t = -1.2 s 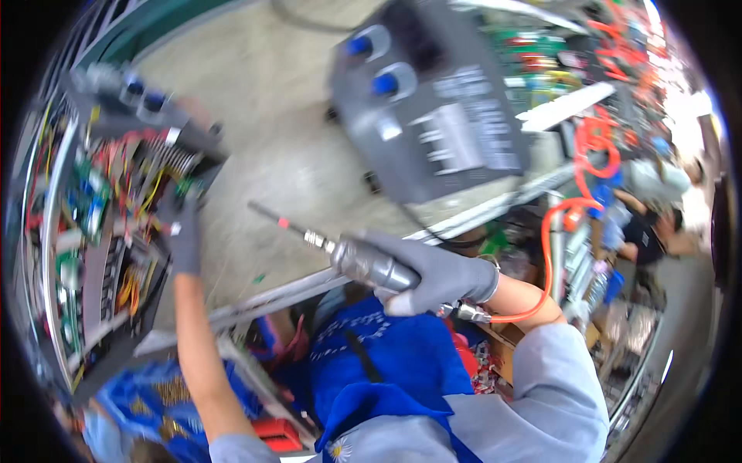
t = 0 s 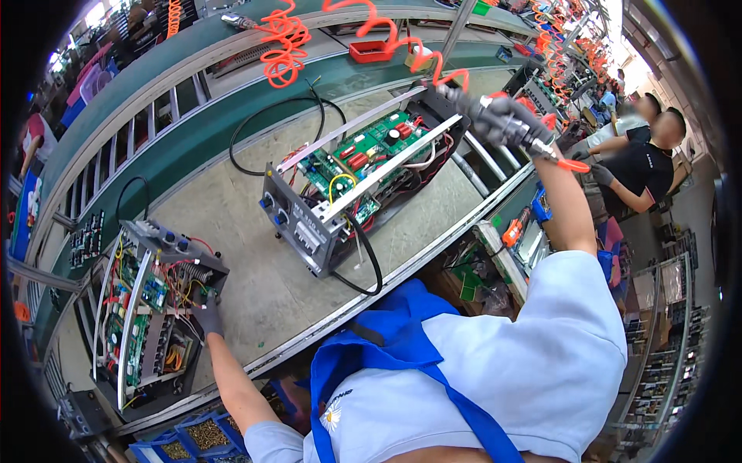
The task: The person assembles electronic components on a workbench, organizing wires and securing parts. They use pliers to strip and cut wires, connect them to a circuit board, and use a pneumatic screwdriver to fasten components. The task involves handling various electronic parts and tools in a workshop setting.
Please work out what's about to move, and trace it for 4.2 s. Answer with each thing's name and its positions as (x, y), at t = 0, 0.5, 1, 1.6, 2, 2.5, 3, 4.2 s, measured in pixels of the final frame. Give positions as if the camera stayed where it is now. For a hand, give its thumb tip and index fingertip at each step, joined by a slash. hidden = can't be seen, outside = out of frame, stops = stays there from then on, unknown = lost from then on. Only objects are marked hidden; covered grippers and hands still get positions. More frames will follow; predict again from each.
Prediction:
gray pneumatic screwdriver with orange coiled hose: (493, 120) (466, 134) (358, 317) (270, 325) (267, 323) (269, 322) (266, 320) (267, 315)
right hand: (487, 102)/(474, 111) (493, 132)/(453, 131) (395, 354)/(335, 305) (274, 344)/(268, 313) (272, 342)/(265, 311) (276, 339)/(265, 309) (275, 337)/(265, 306) (274, 331)/(264, 306)

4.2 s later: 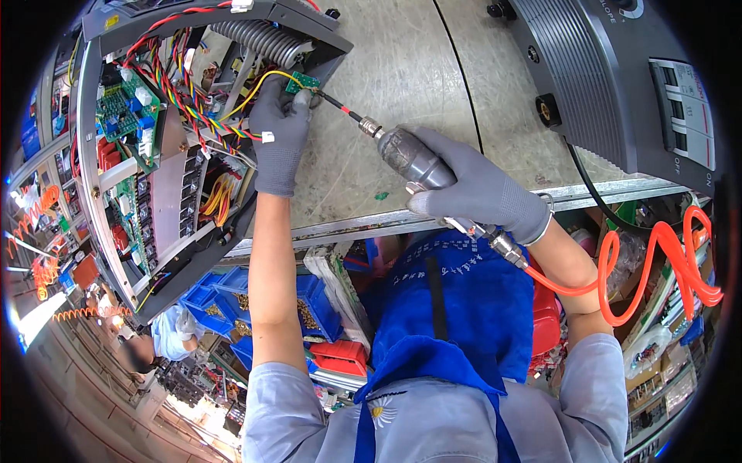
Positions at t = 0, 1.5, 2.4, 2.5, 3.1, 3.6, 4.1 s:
gray pneumatic screwdriver with orange coiled hose: (414, 160) (398, 153) (387, 153) (385, 154) (398, 140) (455, 214) (670, 314)
left hand: (305, 90)/(295, 77) (300, 89)/(283, 76) (298, 87)/(277, 87) (298, 87)/(277, 87) (305, 98)/(275, 79) (305, 118)/(268, 90) (354, 174)/(321, 148)
right hand: (421, 202)/(409, 136) (406, 193)/(399, 122) (392, 190)/(388, 122) (392, 190)/(388, 122) (399, 189)/(404, 113) (451, 265)/(461, 176) (688, 291)/(677, 296)

